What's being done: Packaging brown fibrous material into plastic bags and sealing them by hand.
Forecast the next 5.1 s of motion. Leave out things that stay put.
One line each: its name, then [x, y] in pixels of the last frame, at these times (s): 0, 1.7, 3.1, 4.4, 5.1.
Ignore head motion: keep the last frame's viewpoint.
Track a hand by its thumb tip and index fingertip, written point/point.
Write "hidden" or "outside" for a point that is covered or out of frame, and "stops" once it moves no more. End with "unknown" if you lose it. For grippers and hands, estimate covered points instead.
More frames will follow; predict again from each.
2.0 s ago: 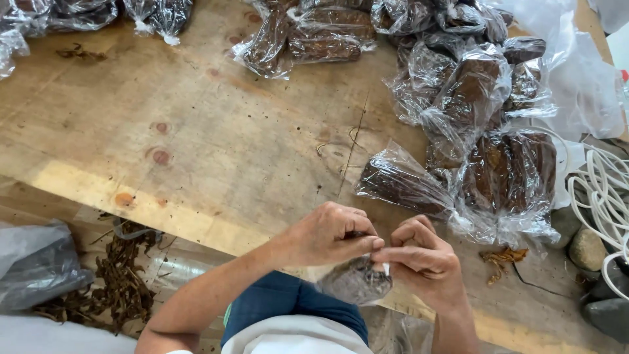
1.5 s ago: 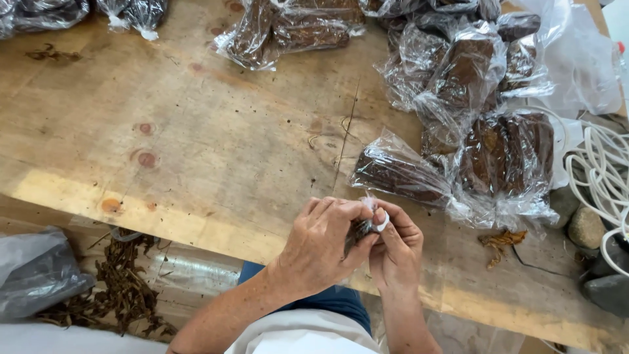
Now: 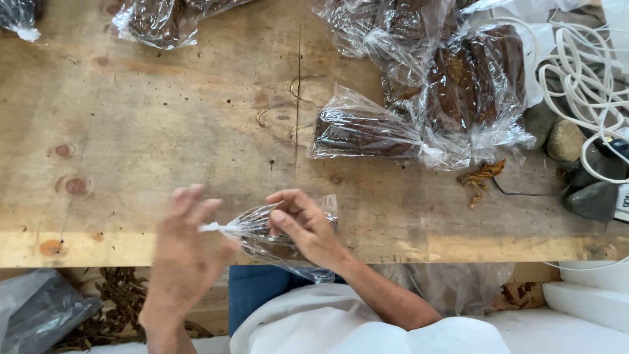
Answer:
clear plastic bag of brown fibrous material: [366, 133] [405, 114] [322, 174] [323, 209] [341, 205]
right hand: [276, 217]/[268, 204] [391, 113]/[393, 105] [310, 210]/[289, 182] [425, 162]/[391, 131] [294, 298]/[272, 196]

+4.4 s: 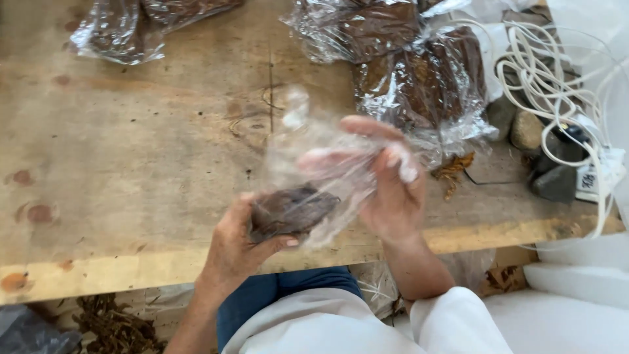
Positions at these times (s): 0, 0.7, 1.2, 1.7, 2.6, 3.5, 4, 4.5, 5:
clear plastic bag of brown fibrous material: [293, 211] [313, 207] [305, 211] [299, 218] [284, 232] [293, 223] [310, 214] [306, 206] [296, 209]
left hand: [291, 239]/[269, 198] [275, 261]/[279, 257] [225, 285]/[241, 279] [248, 276]/[256, 248] [171, 278]/[165, 255] [212, 274]/[224, 250] [236, 285]/[225, 301] [220, 271]/[227, 242] [221, 272]/[230, 246]
right hand: [383, 157]/[350, 130] [277, 304]/[246, 205] [253, 268]/[252, 256] [245, 258]/[244, 247] [261, 223]/[251, 194] [246, 271]/[230, 202] [233, 277]/[244, 265] [232, 267]/[243, 261] [232, 265]/[245, 261]

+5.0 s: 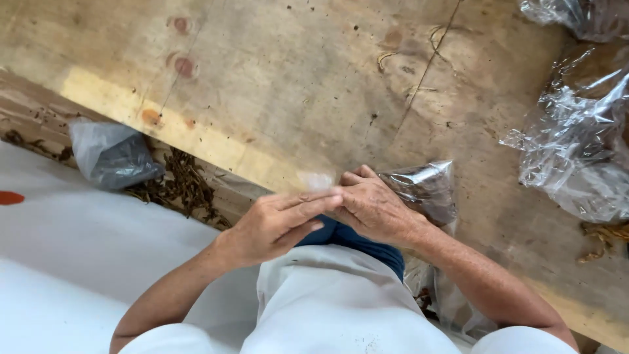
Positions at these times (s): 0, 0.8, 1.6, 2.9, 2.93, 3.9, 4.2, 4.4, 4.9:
clear plastic bag of brown fibrous material: [421, 195] [378, 154] [414, 202] [371, 185] [359, 195] [340, 173] hidden hidden hidden
clear plastic bag of brown fibrous material: [595, 15] [595, 15] [595, 15] [595, 15] [595, 15] [595, 15] [595, 15] outside [470, 201]
left hand: [318, 215]/[339, 196] [361, 218]/[369, 238] [442, 211]/[432, 186] [380, 189]/[387, 179] [375, 186]/[378, 177] [309, 158]/[318, 131] [177, 53]/[183, 44] [276, 99]/[267, 42] [495, 203]/[503, 101]
right hand: [325, 210]/[336, 211] [401, 175]/[384, 178] [454, 191]/[456, 165] [393, 171]/[375, 166] [387, 173]/[370, 165] [454, 97]/[455, 90] [537, 44]/[553, 16] outside [525, 152]/[525, 142]

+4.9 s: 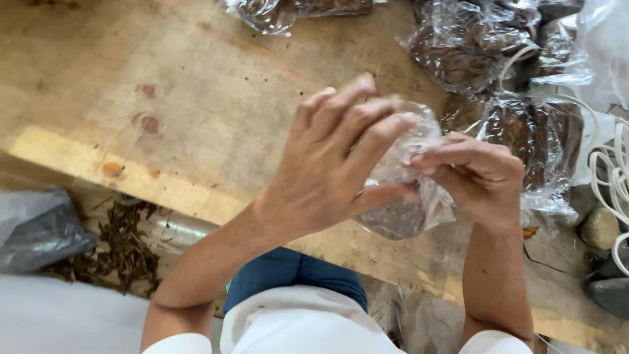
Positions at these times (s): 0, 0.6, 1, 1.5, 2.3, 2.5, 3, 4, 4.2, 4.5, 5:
clear plastic bag of brown fibrous material: [398, 197] [348, 193] [346, 183] [351, 182] [345, 185] [346, 188] [359, 189] [373, 196] [375, 196] [378, 186] [296, 213]
left hand: [411, 190]/[401, 123] [210, 136]/[210, 141] [303, 184]/[310, 163] [272, 167]/[266, 163] [313, 220]/[316, 164] [313, 220]/[316, 165] [281, 189]/[290, 163] [297, 204]/[321, 183] [296, 194]/[280, 191] [291, 177]/[289, 203] [366, 216]/[376, 228]
right hand: [424, 159]/[421, 151] [301, 231]/[308, 170] [330, 206]/[335, 165] [336, 205]/[334, 161] [342, 190]/[346, 154] [307, 218]/[325, 148] [287, 224]/[305, 159] [313, 200]/[322, 205] [312, 202]/[319, 205] [322, 182]/[323, 175] [388, 246]/[380, 239]

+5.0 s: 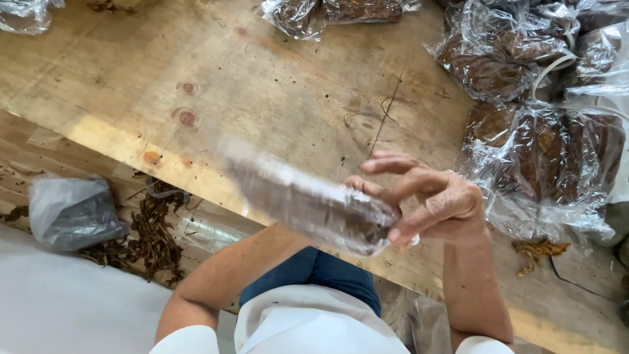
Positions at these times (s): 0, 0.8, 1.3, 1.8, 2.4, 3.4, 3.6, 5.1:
clear plastic bag of brown fibrous material: [314, 205] [383, 178] [374, 188] [361, 191] [332, 187] hidden hidden hidden
clear plastic bag of brown fibrous material: [531, 41] [531, 41] [531, 41] [531, 41] [531, 41] [452, 60] [379, 165] [379, 209]
left hand: [381, 212]/[391, 224] [397, 178]/[396, 166] [365, 160]/[366, 156] [309, 185]/[307, 185] [307, 209]/[306, 172] [388, 132]/[360, 25] [425, 101]/[413, 98] [308, 210]/[298, 209]
right hand: [401, 239]/[393, 232] [403, 162]/[401, 152] [374, 165]/[373, 164] [318, 180]/[317, 173] [345, 142]/[342, 133] [532, 16]/outside [521, 94]/[537, 80] [326, 222]/[320, 187]

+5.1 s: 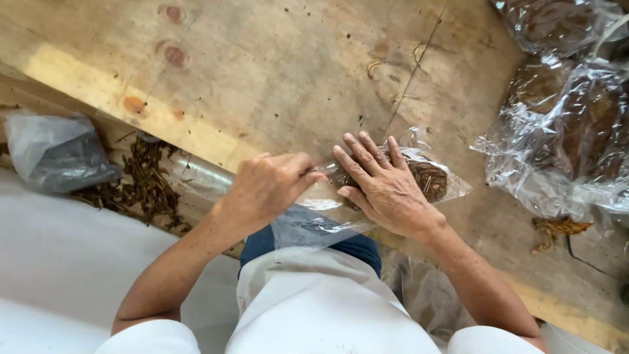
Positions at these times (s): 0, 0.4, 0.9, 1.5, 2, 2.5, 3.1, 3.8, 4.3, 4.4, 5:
clear plastic bag of brown fibrous material: [398, 179] [393, 183] [370, 185] [384, 192] [395, 189] [398, 194] [406, 198] [407, 195] [409, 194] [409, 194] [415, 191]
left hand: [321, 178]/[308, 175] [343, 246]/[327, 174] [316, 208]/[333, 177] [317, 208]/[334, 179] [307, 213]/[317, 197] [281, 220]/[295, 202] [323, 207]/[338, 193] [328, 201]/[346, 180] [332, 222]/[329, 227] [329, 217]/[353, 194] [312, 200]/[296, 226]
right hand: [339, 192]/[335, 151] [334, 194]/[326, 161] [371, 193]/[381, 153] [362, 208]/[375, 162] [322, 253]/[325, 178] [327, 207]/[321, 180] [334, 206]/[339, 199] [331, 212]/[335, 194] [331, 212]/[335, 210] [332, 211]/[334, 210] [343, 208]/[345, 206]

